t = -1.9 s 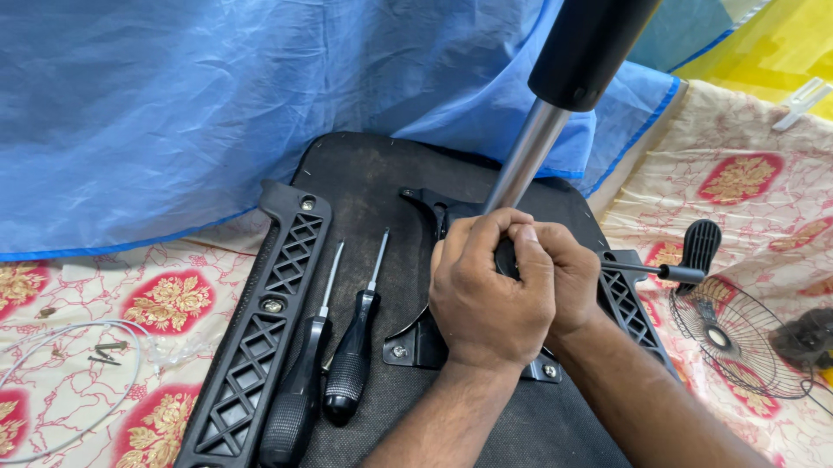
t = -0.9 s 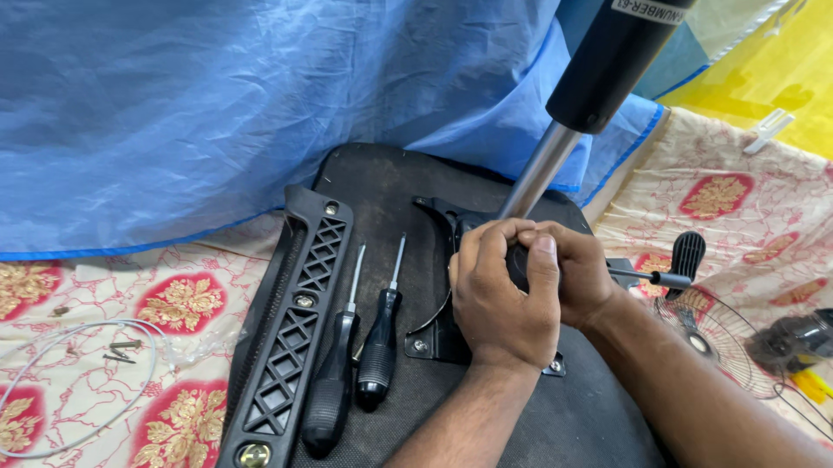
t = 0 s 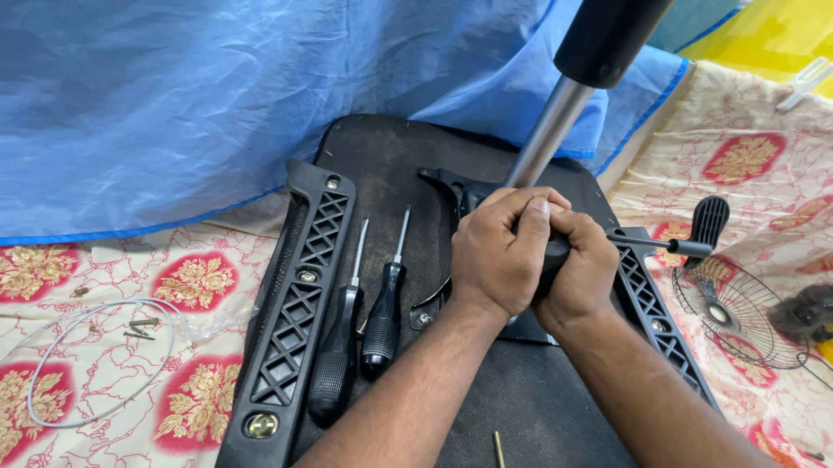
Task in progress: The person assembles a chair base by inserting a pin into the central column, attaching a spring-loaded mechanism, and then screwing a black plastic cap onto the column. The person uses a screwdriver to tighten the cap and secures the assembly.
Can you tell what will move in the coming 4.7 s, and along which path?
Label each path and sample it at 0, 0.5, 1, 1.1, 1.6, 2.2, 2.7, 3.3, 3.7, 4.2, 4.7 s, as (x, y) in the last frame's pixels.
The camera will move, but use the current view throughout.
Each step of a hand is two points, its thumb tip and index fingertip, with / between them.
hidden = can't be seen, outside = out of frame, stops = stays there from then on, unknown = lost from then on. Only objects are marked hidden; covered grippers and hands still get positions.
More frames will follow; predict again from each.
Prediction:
black plastic tension knob cap: (544, 255) (544, 247) (542, 253) (544, 251) (539, 237) (549, 255) (536, 246) (541, 238) stops
left hand: (540, 200)/(559, 203) (527, 198)/(538, 193) (529, 197)/(551, 199) (534, 194)/(550, 195) (529, 201)/(534, 188) (538, 205)/(554, 205) (543, 199)/(550, 196) (545, 190)/(552, 197) (553, 191)/(558, 199) (553, 192)/(561, 199) (564, 196)/(572, 206)
right hand: (561, 205)/(541, 202) (535, 198)/(519, 209) (553, 203)/(525, 199) (549, 206)/(521, 200) (537, 205)/(521, 223) (552, 216)/(524, 215) (546, 211)/(530, 231) (549, 209)/(523, 217) (548, 214)/(527, 240) (559, 210)/(535, 227) (553, 223)/(530, 243)

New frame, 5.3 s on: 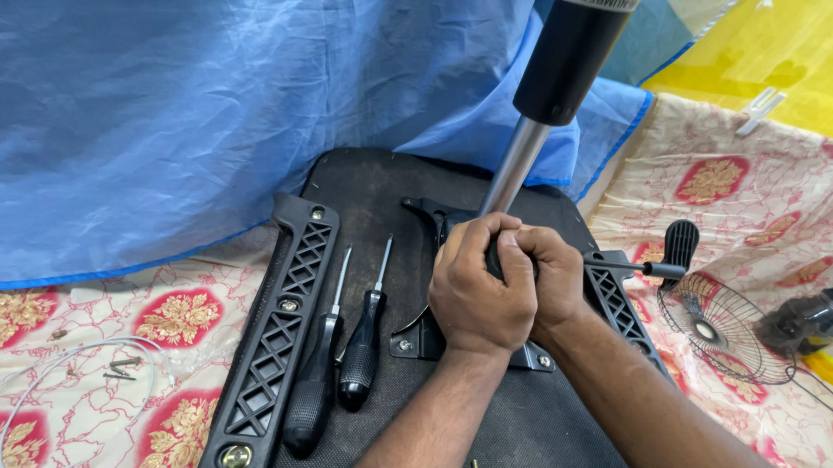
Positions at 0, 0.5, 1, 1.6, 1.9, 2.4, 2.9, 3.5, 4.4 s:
black plastic tension knob cap: (510, 266) (518, 269) (509, 272) (509, 272) (509, 272) (509, 272) (512, 273) (509, 286) (514, 282)
shorter black-handled screwdriver: (366, 329) (366, 329) (366, 329) (366, 329) (413, 320) (429, 309) (399, 325) (399, 325) (424, 307)
left hand: (512, 239)/(511, 226) (515, 240)/(535, 229) (404, 344)/(368, 303) (395, 332)/(356, 320) (410, 318)/(381, 302) (454, 322)/(410, 286) (545, 316)/(480, 231) (516, 335)/(498, 247) (475, 374)/(444, 329)
right hand: (518, 230)/(501, 241) (532, 231)/(512, 231) (516, 345)/(538, 298) (514, 396)/(496, 384) (534, 419)/(513, 400) (533, 437)/(519, 402) (520, 257)/(503, 234) (519, 248)/(492, 248) (532, 300)/(554, 245)

